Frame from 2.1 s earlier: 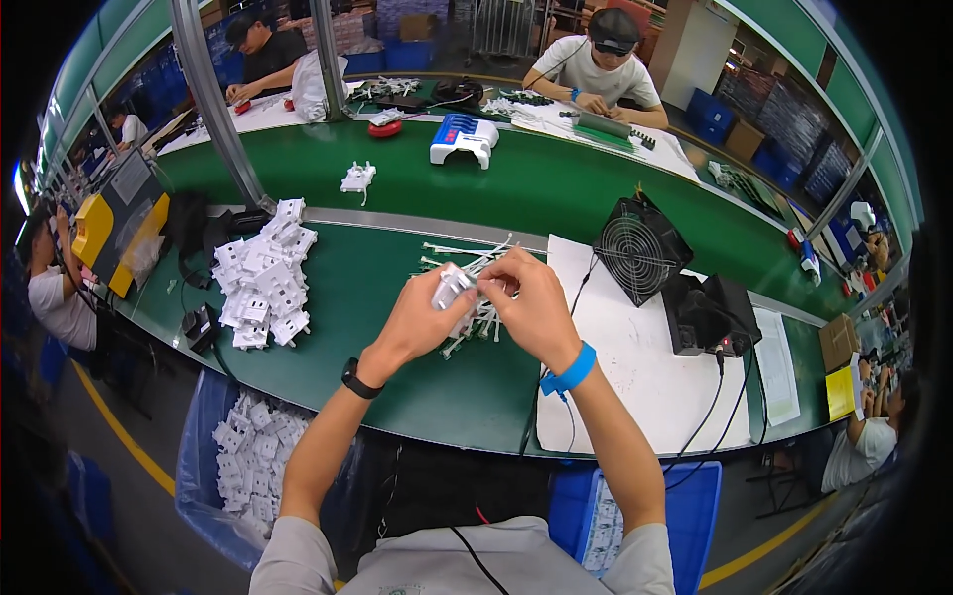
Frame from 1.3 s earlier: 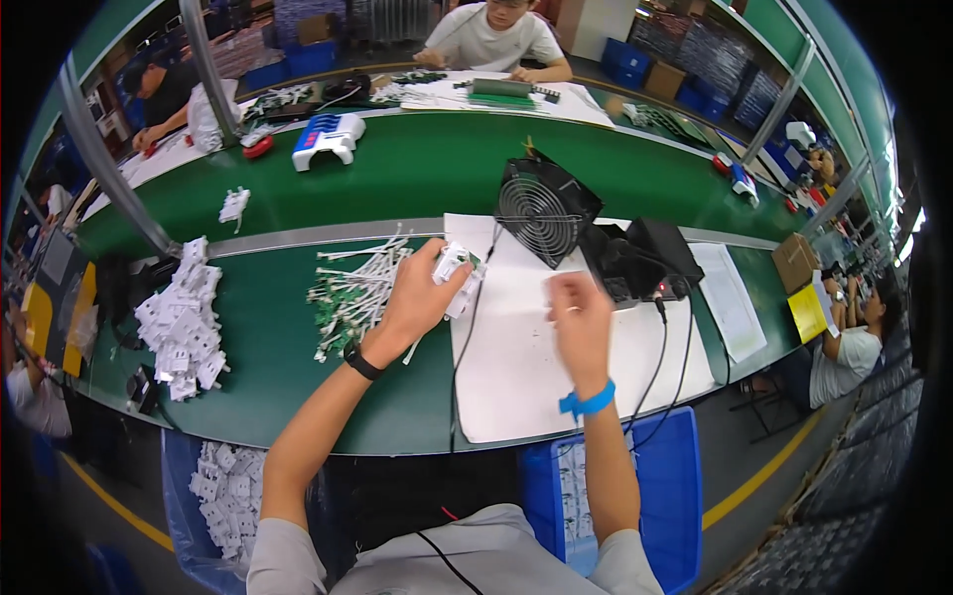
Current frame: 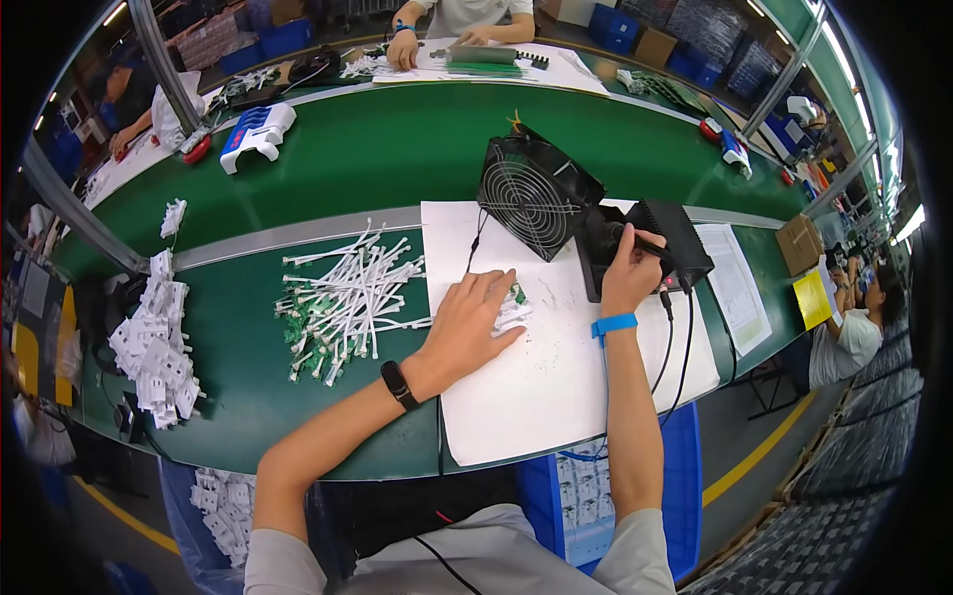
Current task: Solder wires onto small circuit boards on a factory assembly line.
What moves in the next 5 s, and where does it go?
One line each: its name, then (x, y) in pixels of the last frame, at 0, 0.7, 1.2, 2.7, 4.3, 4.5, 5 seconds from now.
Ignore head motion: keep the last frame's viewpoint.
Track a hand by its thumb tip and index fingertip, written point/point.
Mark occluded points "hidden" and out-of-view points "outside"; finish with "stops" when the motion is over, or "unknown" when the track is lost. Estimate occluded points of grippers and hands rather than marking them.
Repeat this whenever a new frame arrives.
white plastic housing: (506, 308) (493, 290) (495, 286) (491, 278) (514, 284) stops
small green circuit board with white wire: (517, 295) (505, 290) (507, 292) (495, 291) (520, 277) stops
black soldering iron: (643, 245) (603, 294) (592, 289) (595, 300) (590, 298) (592, 299) (581, 296)
left hand: (517, 322)/(511, 271) (495, 320)/(502, 291) (492, 324)/(507, 291) (469, 313)/(490, 291) (512, 331)/(503, 299) stops
right hand: (629, 225)/(632, 231) (597, 287)/(601, 287) (588, 283)/(589, 286) (575, 298)/(582, 304) (570, 299)/(588, 301) stops

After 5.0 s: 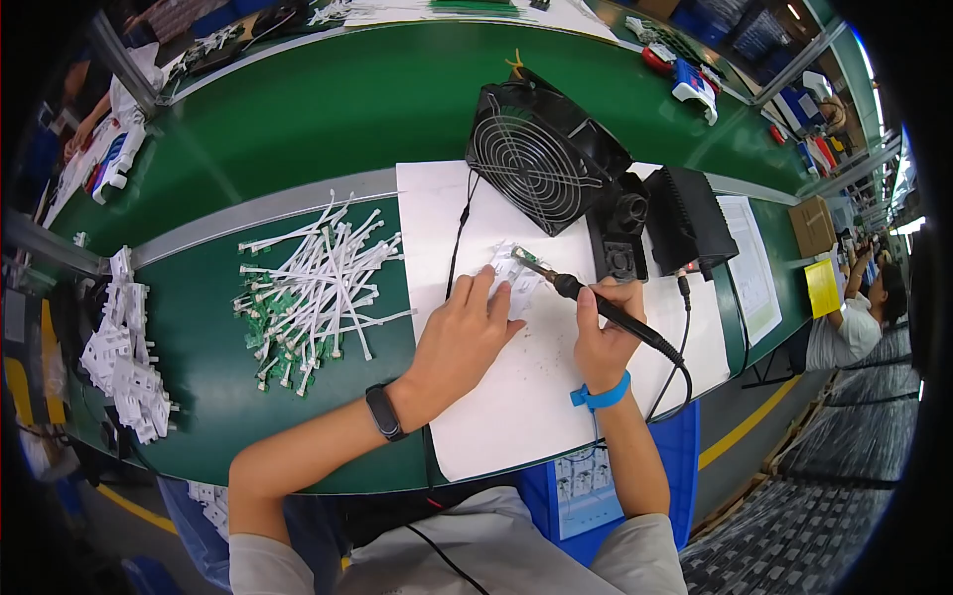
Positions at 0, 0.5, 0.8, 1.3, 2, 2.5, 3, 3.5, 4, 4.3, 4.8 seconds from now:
white plastic housing: (512, 278) (511, 277) (514, 276) (513, 275) (518, 276) (510, 272) (255, 147) (94, 254) stops
small green circuit board with white wire: (523, 256) (521, 256) (524, 258) (523, 257) (525, 256) (520, 257) (272, 129) hidden hidden hidden hidden
black soldering iron: (603, 305) (622, 313) (627, 313) (618, 317) (710, 243) (658, 221) stops
white plastic housing: hidden hidden hidden hidden hidden hidden hidden (138, 366) (130, 379) (152, 333) (192, 312)
small green circuit board with white wire: hidden hidden hidden hidden hidden hidden hidden hidden (240, 251) (164, 287) (230, 319)
left hand: (513, 325)/(503, 285) (511, 322)/(499, 286) (515, 323)/(502, 286) (514, 321)/(501, 285) (514, 321)/(500, 283) (511, 318)/(499, 284) (277, 170)/(242, 132) (154, 378)/(120, 344) (157, 382)/(104, 357) (143, 320)/(137, 307) (184, 304)/(167, 295)
right hand: (576, 287)/(594, 292) (604, 291)/(615, 302) (615, 289)/(622, 303) (600, 293)/(613, 307) (704, 224)/(706, 238) (636, 225)/(651, 216) (486, 431)/(494, 402) (258, 295)/(262, 268) (250, 253)/(258, 247) (175, 299)/(185, 294) (229, 326)/(242, 318)

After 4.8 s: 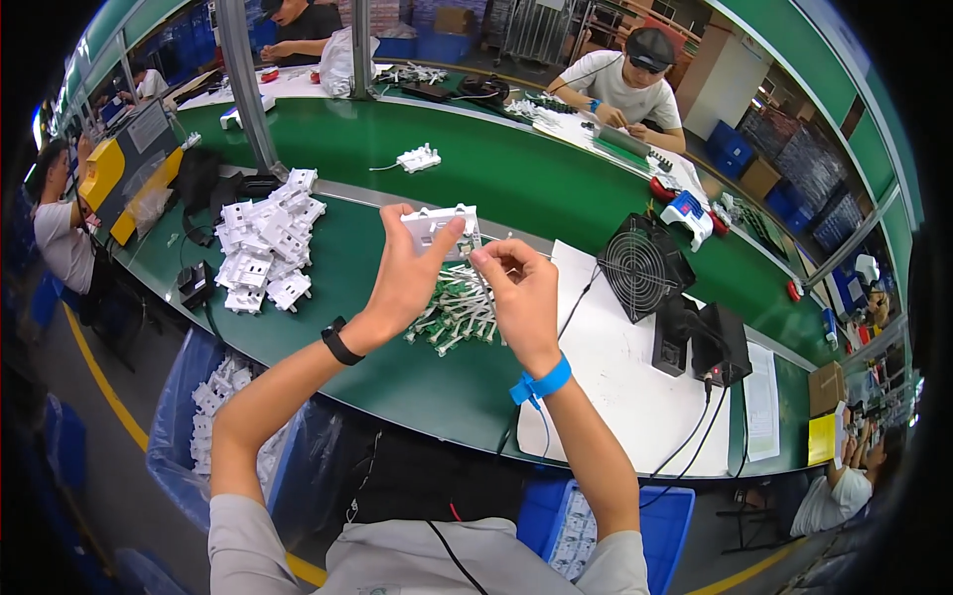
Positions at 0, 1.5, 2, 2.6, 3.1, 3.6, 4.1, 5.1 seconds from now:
black soldering iron: (704, 333) (704, 333) (704, 333) (706, 340) (704, 320) (712, 330) (676, 363) (659, 357)
white plastic housing: (442, 232) (541, 277) (581, 332) (597, 345) (601, 342) (601, 342) (587, 328) (588, 327)
small green circuit board with white wire: (472, 250) (563, 280) (597, 325) (609, 343) (613, 339) (612, 342) (600, 330) (600, 330)
left hand: (457, 221)/(414, 214) (555, 272)/(548, 264) (599, 326)/(599, 301) (607, 342)/(608, 323) (609, 338)/(612, 321) (607, 339)/(611, 322) (580, 345)/(597, 317) (579, 344)/(600, 323)
right hand: (473, 251)/(476, 255) (571, 313)/(569, 299) (663, 344)/(654, 363) (700, 326)/(700, 334) (695, 303)/(695, 311) (710, 311)/(708, 318) (671, 349)/(674, 354) (650, 344)/(654, 350)

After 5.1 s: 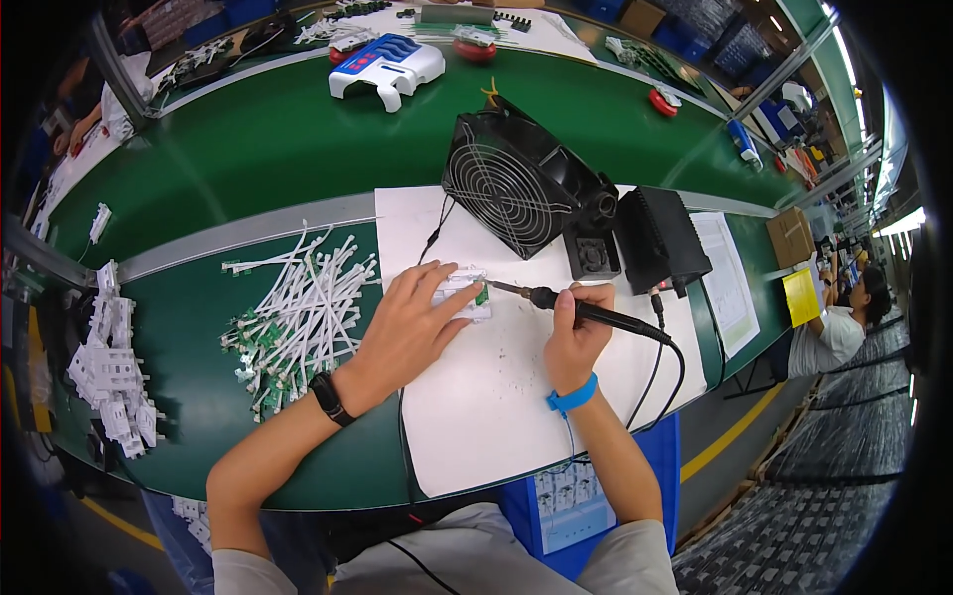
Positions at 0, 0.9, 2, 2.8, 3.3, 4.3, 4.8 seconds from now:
black soldering iron: (578, 308) (594, 321) (594, 318) (564, 327) (579, 332) (585, 329) (686, 253)
small green circuit board with white wire: (481, 292) (473, 291) (491, 281) stops
left hand: (459, 321)/(476, 284) (446, 315)/(467, 284) (468, 331)/(475, 297) (482, 339)/(476, 304) stops
right hand: (559, 290)/(568, 295) (554, 301)/(562, 306) (573, 295)/(580, 299) (546, 302)/(560, 313) (565, 304)/(577, 320) (574, 299)/(584, 318) (683, 224)/(680, 241)

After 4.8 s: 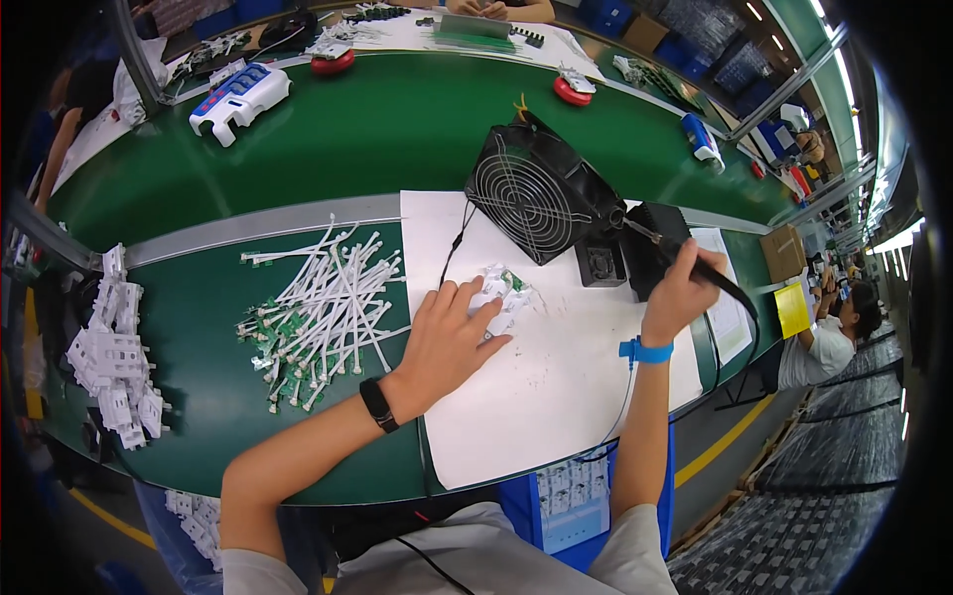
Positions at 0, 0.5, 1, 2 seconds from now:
black soldering iron: (691, 260) (640, 222) (650, 243) (650, 243)
white plastic housing: (500, 299) (499, 303) (384, 189) (222, 172)
small green circuit board with white wire: (512, 281) (511, 281) (408, 165) hidden
left hand: (499, 337)/(491, 303) (501, 335)/(497, 301) (394, 221)/(382, 179) (125, 358)/(96, 317)
right hand: (686, 236)/(683, 251) (611, 200)/(619, 208) (572, 315)/(575, 307) (253, 240)/(265, 235)

